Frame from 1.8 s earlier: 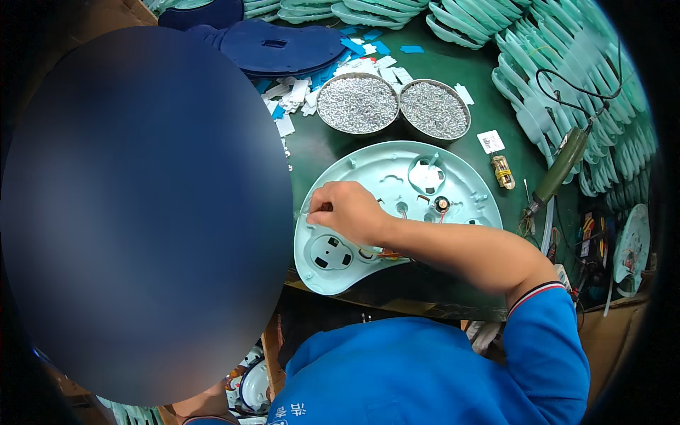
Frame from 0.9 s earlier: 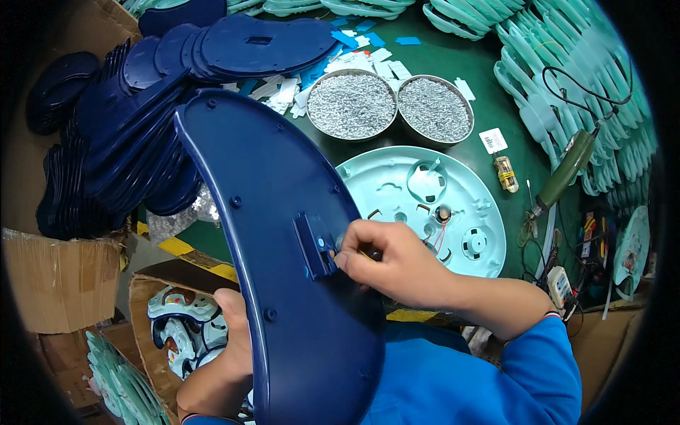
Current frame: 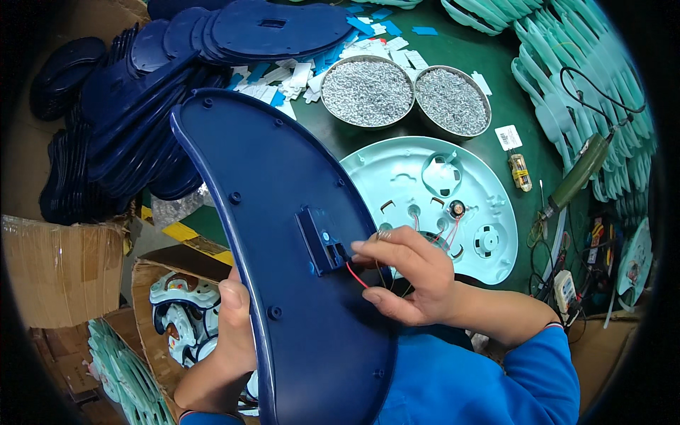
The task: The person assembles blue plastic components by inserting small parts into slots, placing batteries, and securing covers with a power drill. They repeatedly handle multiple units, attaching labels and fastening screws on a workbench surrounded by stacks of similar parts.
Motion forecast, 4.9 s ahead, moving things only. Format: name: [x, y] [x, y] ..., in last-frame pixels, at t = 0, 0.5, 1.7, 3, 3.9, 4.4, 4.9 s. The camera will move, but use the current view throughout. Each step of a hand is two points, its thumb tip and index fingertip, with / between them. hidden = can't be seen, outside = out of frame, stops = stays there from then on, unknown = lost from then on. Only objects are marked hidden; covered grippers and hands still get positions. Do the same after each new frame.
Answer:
navy blue plastic base cover: [297, 253] [303, 255] [309, 253] [453, 161] [422, 182] [429, 181] [442, 180]
wire harness with contacts and circuit board: [372, 274] [375, 285] [366, 288] hidden hidden hidden hidden
small metal battery contact: hidden hidden hidden hidden [393, 165] [405, 168] [414, 189]
left hand: [215, 275]/[297, 255] [241, 271]/[308, 263] [239, 282]/[313, 249] [310, 199]/[303, 189] [381, 173]/[382, 168] [391, 173]/[386, 154] [430, 192]/[346, 68]
right hand: [360, 300]/[358, 255] [374, 262]/[365, 246] [359, 278]/[367, 266] [561, 154]/[477, 124] [498, 150]/[416, 159] [512, 158]/[423, 163] [562, 210]/[425, 186]

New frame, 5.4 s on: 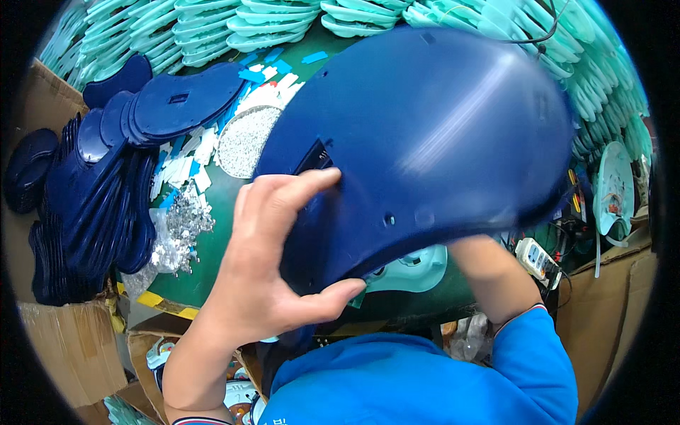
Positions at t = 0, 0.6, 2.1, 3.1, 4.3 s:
navy blue plastic base cover: [409, 154] [294, 209] [294, 209] [294, 209] [316, 251]
mint toy shell with speaker and wiring: [409, 271] [409, 271] [321, 280] [317, 279] hidden
wire harness with contacts and circuit board: hidden [355, 287] [333, 281] [333, 281] hidden
yellow-banded battery pack: [428, 153] [430, 144] [295, 182] [295, 184] [418, 160]
left hand: [342, 288]/[319, 179] [331, 299]/[346, 281] [319, 299]/[340, 300] [332, 306]/[350, 306] [236, 274]/[212, 270]
right hand: [405, 181]/[367, 140] [423, 156]/[433, 137] [301, 191]/[290, 170] [301, 192]/[288, 171] [399, 217]/[423, 184]

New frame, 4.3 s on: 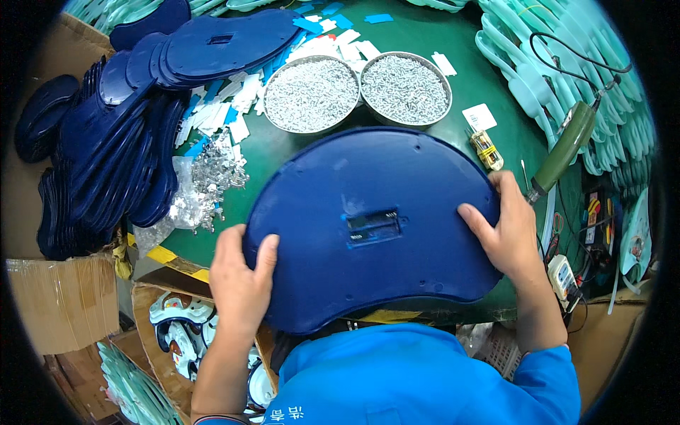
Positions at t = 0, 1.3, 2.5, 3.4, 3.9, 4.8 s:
navy blue plastic base cover: [374, 228] [364, 220] [374, 214] stops
green electric screwdriver: [564, 148] [564, 148] [564, 148] [573, 145] [598, 196] [573, 260]
left hand: [272, 238]/[243, 229] [225, 138]/[222, 132] [369, 247]/[383, 227] [398, 102]/[398, 90] [409, 165]/[410, 161] [397, 253]/[398, 245]
right hand: [465, 208]/[491, 177] [409, 182]/[411, 150] [407, 236]/[398, 212] [574, 157]/[562, 149] [633, 274]/[581, 99] [605, 343]/[563, 152]

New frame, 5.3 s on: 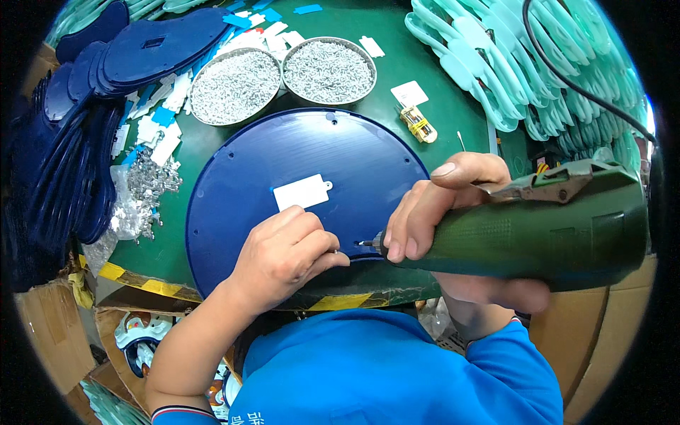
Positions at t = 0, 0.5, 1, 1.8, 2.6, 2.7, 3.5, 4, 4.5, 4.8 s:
green electric screwdriver: [515, 234] [482, 227] [387, 292] [331, 248] [471, 59] [473, 54] [454, 51] [469, 77] [483, 82] [538, 104]
left hand: [337, 257]/[330, 248] [333, 255]/[327, 244] [291, 275]/[286, 265] [284, 270]/[269, 263] [241, 108]/[237, 103] [229, 99]/[227, 95] [322, 167]/[318, 157] [317, 192]/[313, 184] [333, 197]/[329, 186] [393, 180]/[384, 166]
right hand: [532, 321]/[450, 155] [478, 296]/[377, 185] [461, 386]/[277, 200] [413, 345]/[249, 215] [545, 111]/[405, 23] [530, 86]/[406, 20] [552, 127]/[374, 25] [542, 187]/[369, 70] [556, 158]/[379, 65] [580, 158]/[460, 68]

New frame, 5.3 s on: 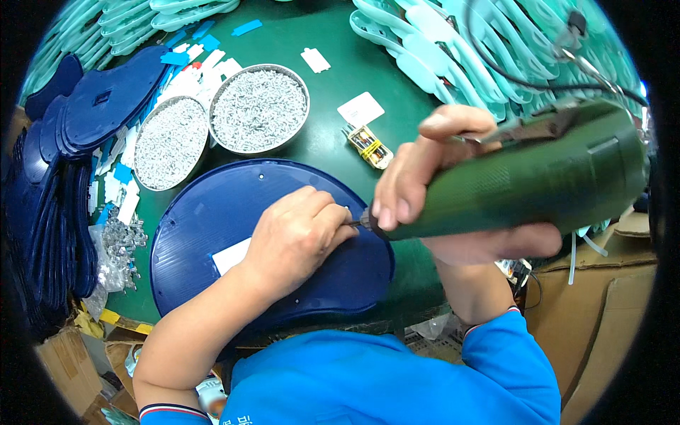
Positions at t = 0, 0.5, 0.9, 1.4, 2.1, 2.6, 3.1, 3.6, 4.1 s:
green electric screwdriver: [515, 181] [515, 287] [481, 268] [191, 168] [103, 161] [94, 172] [66, 266] [89, 308] [84, 329]
left hand: [346, 234]/[336, 224] [362, 281]/[358, 273] [328, 259]/[330, 245] [220, 207]/[205, 189] [182, 157]/[183, 148] [164, 183]/[161, 178] [165, 271]/[151, 268] [169, 299]/[155, 293] [177, 316]/[161, 303]
right hand: [578, 262]/[414, 103] [473, 319]/[408, 258] [524, 355]/[385, 168] [156, 337]/[188, 98] [69, 235]/[121, 151] [61, 239]/[119, 133] [71, 338]/[71, 206] [93, 367]/[102, 252] [88, 380]/[94, 265]

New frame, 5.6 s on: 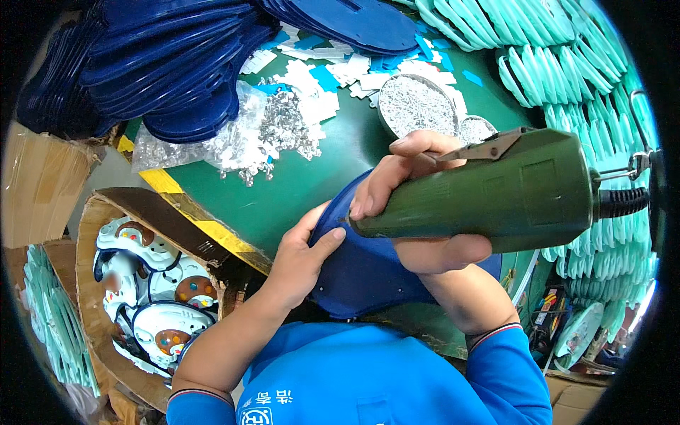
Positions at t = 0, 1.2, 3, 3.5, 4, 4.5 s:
green electric screwdriver: [478, 197] [507, 126] [566, 252] stops
bunch of nested mint toy shells: hidden hidden [647, 168] [582, 71] [432, 53] [519, 74]
mint toy shell with brown button panel: hidden hidden hidden [626, 173] [563, 171] [576, 159]
mint toy shell with wiring: hidden hidden hidden [609, 183] [515, 238] [515, 238]
left hand: [344, 231]/[340, 202] [327, 262]/[304, 256] [424, 165]/[432, 121] outside/[527, 21] outside [470, 153]/[478, 126]
right hand: [499, 264]/[386, 128] [522, 151]/[440, 83] [633, 148]/[637, 145] [561, 132]/[571, 127] [496, 173]/[509, 155] [608, 153]/[616, 136]

